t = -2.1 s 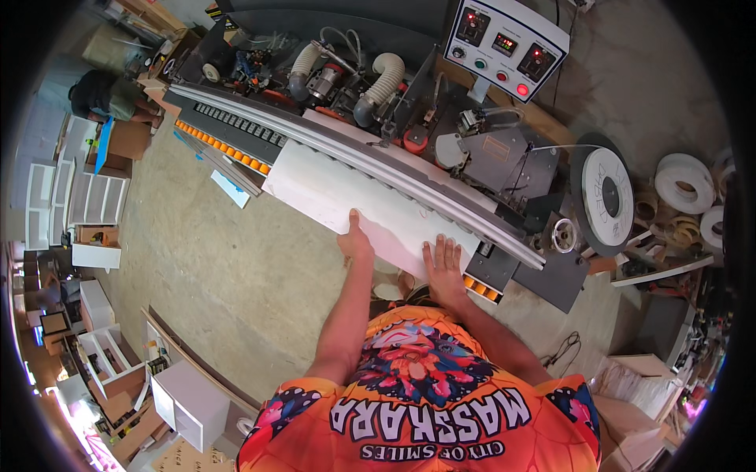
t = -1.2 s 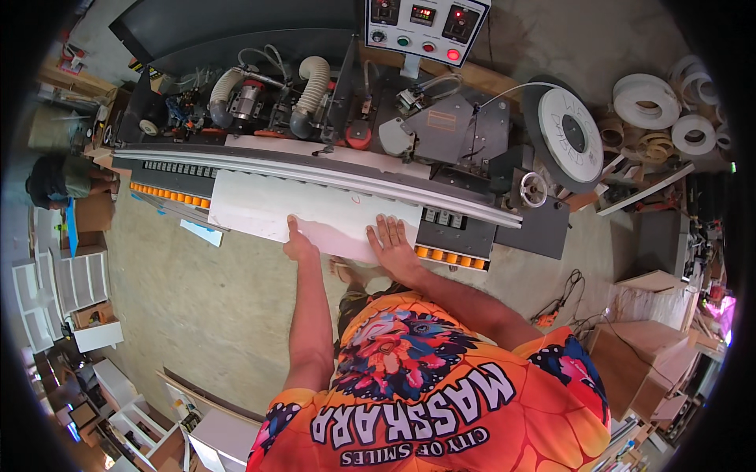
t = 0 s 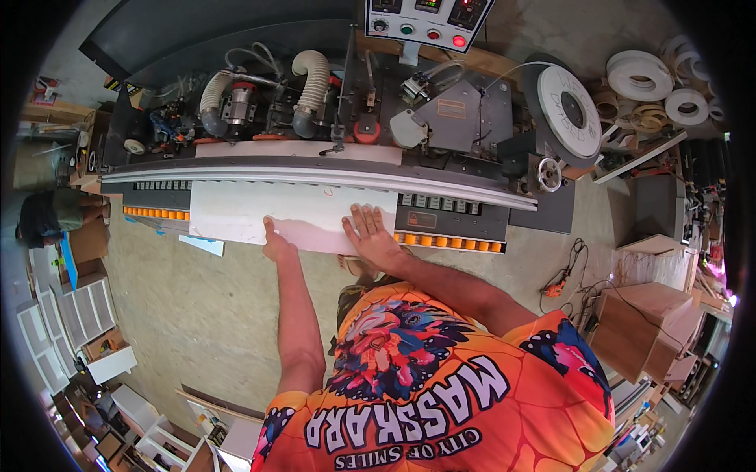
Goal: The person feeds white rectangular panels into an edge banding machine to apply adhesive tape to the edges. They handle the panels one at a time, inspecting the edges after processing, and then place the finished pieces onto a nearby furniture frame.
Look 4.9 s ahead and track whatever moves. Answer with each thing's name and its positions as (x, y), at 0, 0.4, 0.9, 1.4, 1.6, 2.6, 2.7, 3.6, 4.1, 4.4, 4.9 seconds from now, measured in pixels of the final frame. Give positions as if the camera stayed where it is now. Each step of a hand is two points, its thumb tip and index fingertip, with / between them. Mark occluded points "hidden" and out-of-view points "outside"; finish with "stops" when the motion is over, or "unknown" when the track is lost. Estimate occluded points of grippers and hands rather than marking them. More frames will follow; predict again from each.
white rectangular panel: (293, 204) (281, 203) (267, 200) (253, 198) (252, 195) (226, 196) (221, 198) (206, 197) (197, 198) (191, 198) (182, 199)
left hand: (266, 218)/(276, 223) (255, 215)/(268, 223) (243, 214)/(256, 220) (231, 213)/(244, 221) (228, 211)/(240, 219) (267, 216)/(270, 223) (263, 216)/(267, 225) (240, 214)/(246, 224) (227, 214)/(232, 225) (221, 216)/(223, 224) (211, 214)/(218, 229)
right hand: (362, 239)/(349, 218) (350, 241)/(336, 217) (337, 243)/(320, 215) (322, 242)/(301, 213) (321, 243)/(299, 213) (292, 246)/(274, 214) (287, 252)/(271, 221) (321, 280)/(310, 266) (322, 272)/(313, 258) (321, 273)/(313, 260) (293, 274)/(302, 273)

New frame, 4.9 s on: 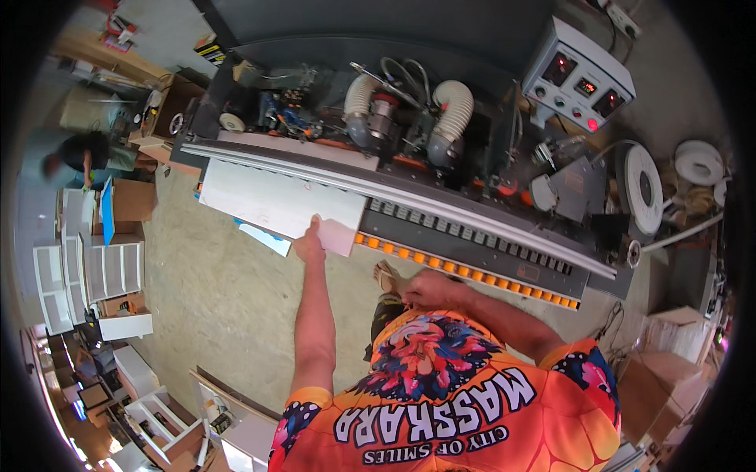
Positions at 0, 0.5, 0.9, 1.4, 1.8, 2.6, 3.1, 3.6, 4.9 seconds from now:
white rectangular panel: (282, 192) (279, 189) (267, 184) (258, 180) (251, 178) (236, 176) (228, 171) (220, 171) (205, 163)
left hand: (316, 217)/(315, 233) (309, 213)/(310, 226) (302, 206)/(303, 224) (289, 200)/(293, 219) (280, 197)/(284, 218) (262, 192)/(266, 214) (255, 190)/(258, 210) (245, 195)/(253, 205) (222, 187)/(230, 198)
right hand: (408, 301)/(413, 300) (358, 287)/(364, 285) (351, 287)/(355, 287) (347, 285)/(351, 282) (345, 284)/(349, 280) (325, 282)/(329, 276) (279, 240)/(284, 238) (264, 212)/(275, 215) (286, 132)/(282, 129)

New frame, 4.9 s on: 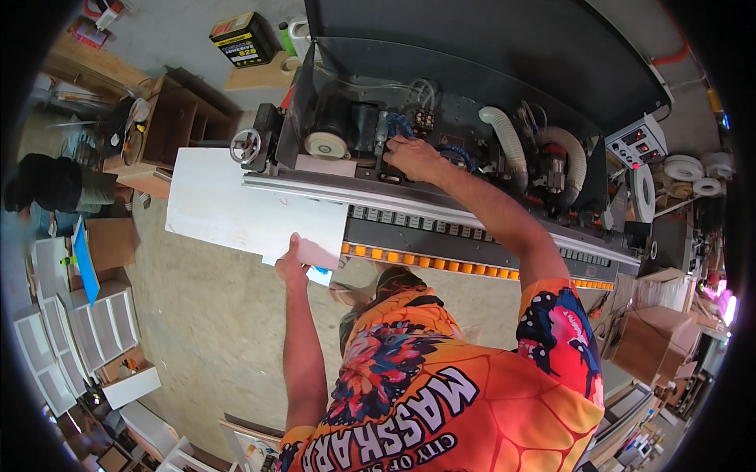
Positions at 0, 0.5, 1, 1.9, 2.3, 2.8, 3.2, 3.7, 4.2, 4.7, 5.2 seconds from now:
white rectangular panel: (254, 204) (240, 204) (230, 207) (248, 182) (232, 186) (199, 234) (209, 326) (350, 353) (507, 352) (563, 321) (588, 315)
left hand: (294, 236)/(299, 246) (276, 233)/(283, 244) (265, 233)/(272, 238) (200, 206)/(213, 200) (189, 204)/(202, 192) (160, 269)/(172, 253) (182, 329)/(191, 305) (265, 388)/(269, 343) (427, 294)/(433, 297) (485, 300)/(489, 291) (531, 330)/(527, 314)
right hand: (400, 165)/(391, 160) (408, 176)/(408, 176) (416, 178)/(412, 177) (409, 391)/(410, 389) (368, 382)/(368, 378) (339, 327)/(348, 323) (243, 303)/(256, 301) (490, 337)/(480, 327) (575, 384)/(572, 371) (620, 338)/(613, 324) (632, 314)/(624, 303)

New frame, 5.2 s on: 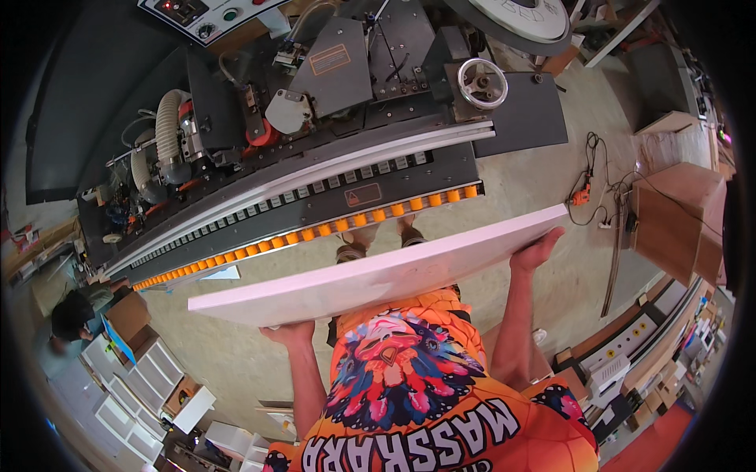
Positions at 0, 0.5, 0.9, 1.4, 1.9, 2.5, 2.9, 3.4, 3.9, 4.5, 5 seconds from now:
white rectangular panel: (384, 274) (396, 255) (385, 233) (364, 231) (363, 230) (369, 241) (394, 256) (411, 191) (595, 63) (376, 109) (513, 275)
left hand: (260, 316)/(271, 291) (276, 308)/(285, 282) (283, 306)/(290, 279) (264, 305)/(274, 280) (268, 302)/(277, 278) (278, 309)/(285, 283) (298, 337)/(296, 309) (384, 345)/(381, 292) (542, 219)/(508, 194) unknown
right hand: (563, 232)/(547, 208) (570, 201)/(548, 186) (524, 165)/(508, 179) (489, 161)/(481, 173) (485, 161)/(489, 174) (488, 167)/(494, 181) (525, 172)/(515, 177) (606, 205)/(577, 179) unknown

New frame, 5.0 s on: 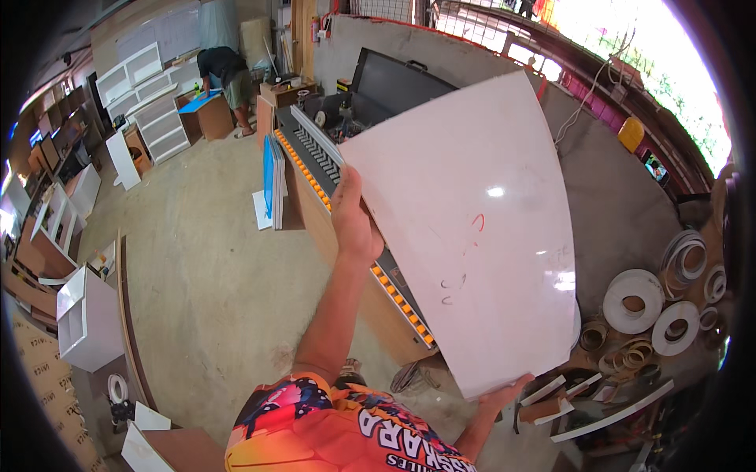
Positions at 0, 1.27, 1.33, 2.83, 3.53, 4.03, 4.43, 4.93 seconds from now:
white rectangular panel: (478, 242) (601, 357) (605, 356) (537, 378) (500, 377) (467, 415) (472, 396) (475, 389)
left hand: (345, 170)/(371, 159) (620, 296)/(616, 282) (630, 296)/(624, 285) (487, 321)/(498, 317) (390, 321)/(399, 318) (385, 388)/(393, 383) (399, 366)/(405, 359) (403, 368)/(407, 366)
right hand: (533, 379)/(524, 356) (538, 447)/(543, 420) (538, 446)/(544, 418) outside/(522, 467) (553, 446)/(544, 445) (532, 464)/(515, 471) (530, 447)/(513, 461) (527, 444)/(519, 458)

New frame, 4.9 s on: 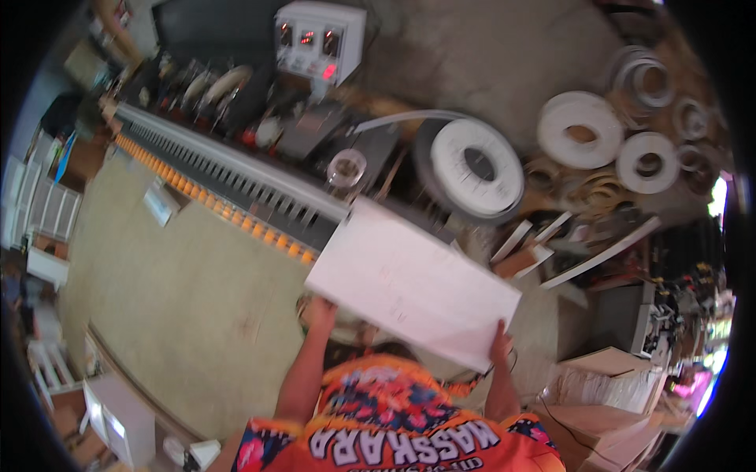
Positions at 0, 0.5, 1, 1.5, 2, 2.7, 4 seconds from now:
white rectangular panel: (413, 281) (415, 282) (415, 280) (410, 279) (405, 275) (393, 271) (378, 257)
left hand: (325, 290)/(329, 285) (301, 318)/(303, 321) (287, 326)/(291, 327) (302, 271)/(305, 268) (309, 250)/(300, 253) (294, 241)/(288, 246) (279, 232)/(273, 240)
right hand: (504, 323)/(503, 337) (499, 319)/(497, 330) (500, 315)/(491, 326) (493, 316)/(493, 318) (489, 310)/(491, 309) (481, 298)/(488, 296) (468, 294)/(477, 293)

